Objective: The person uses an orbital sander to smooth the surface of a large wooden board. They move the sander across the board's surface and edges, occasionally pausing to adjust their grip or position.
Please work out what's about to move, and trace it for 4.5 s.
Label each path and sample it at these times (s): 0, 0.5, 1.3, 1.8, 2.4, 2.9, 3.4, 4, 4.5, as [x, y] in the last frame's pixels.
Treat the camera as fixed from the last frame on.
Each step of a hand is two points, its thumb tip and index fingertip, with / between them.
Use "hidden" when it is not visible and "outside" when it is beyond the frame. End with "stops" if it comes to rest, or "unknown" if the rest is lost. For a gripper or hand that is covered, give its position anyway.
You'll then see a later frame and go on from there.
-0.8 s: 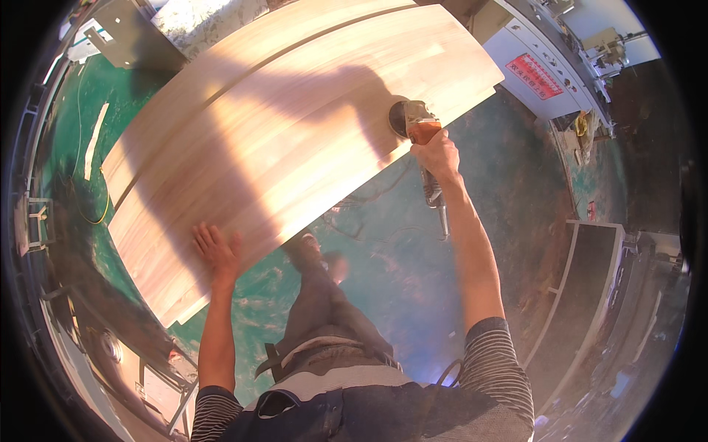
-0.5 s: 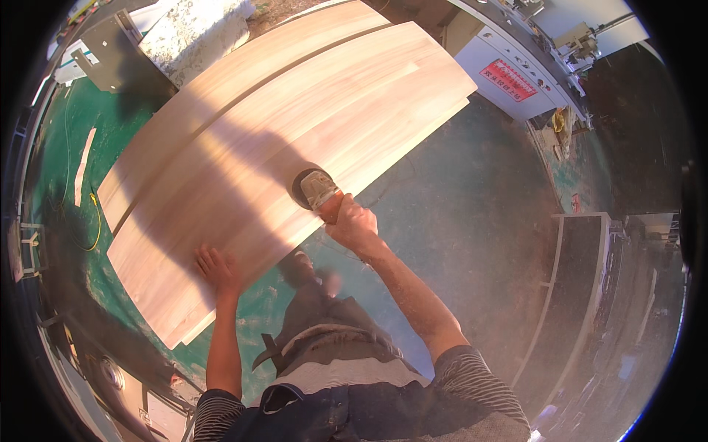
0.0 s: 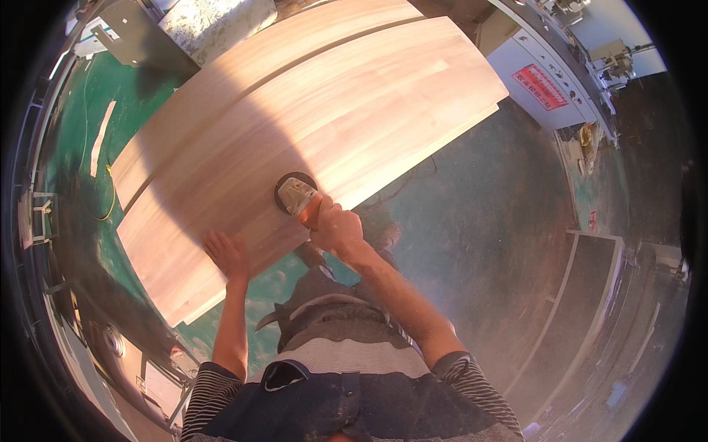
orange and grey disc sander: [303, 202] [442, 102] [388, 127] [223, 230] [287, 140] [436, 65] [474, 68] [311, 88] [337, 44]
left hand: [239, 236]/[221, 232] [317, 163]/[289, 156] [235, 245]/[211, 248] [216, 312]/[204, 319] [238, 215]/[216, 215] [307, 162]/[282, 156] [306, 165]/[282, 158] [316, 161]/[287, 157] [312, 165]/[283, 156]
right hand: [317, 227]/[330, 208] [442, 124]/[459, 118] [393, 151]/[409, 136] [245, 243]/[244, 224] [302, 159]/[312, 140] [437, 85]/[453, 78] [472, 86]/[486, 82] [326, 104]/[335, 91] [348, 63]/[358, 51]

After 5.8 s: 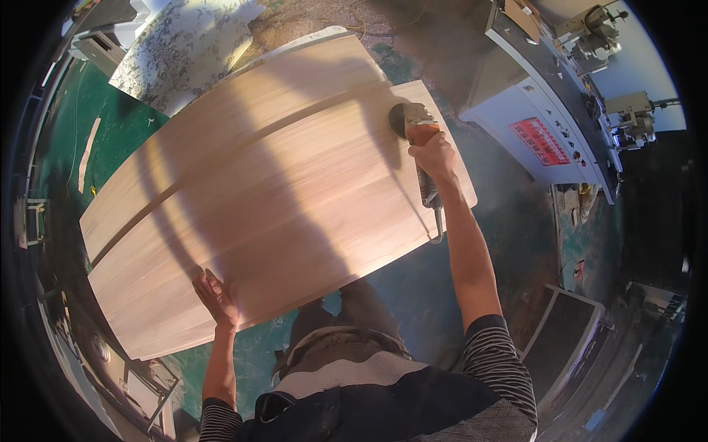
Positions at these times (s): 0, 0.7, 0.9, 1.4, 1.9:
orange and grey disc sander: [418, 124] [208, 208] [224, 187] [390, 110] [439, 143]
right hand: [411, 150]/[436, 141] [223, 225]/[234, 207] [235, 211]/[248, 187] [386, 137]/[407, 126] [430, 168]/[453, 161]

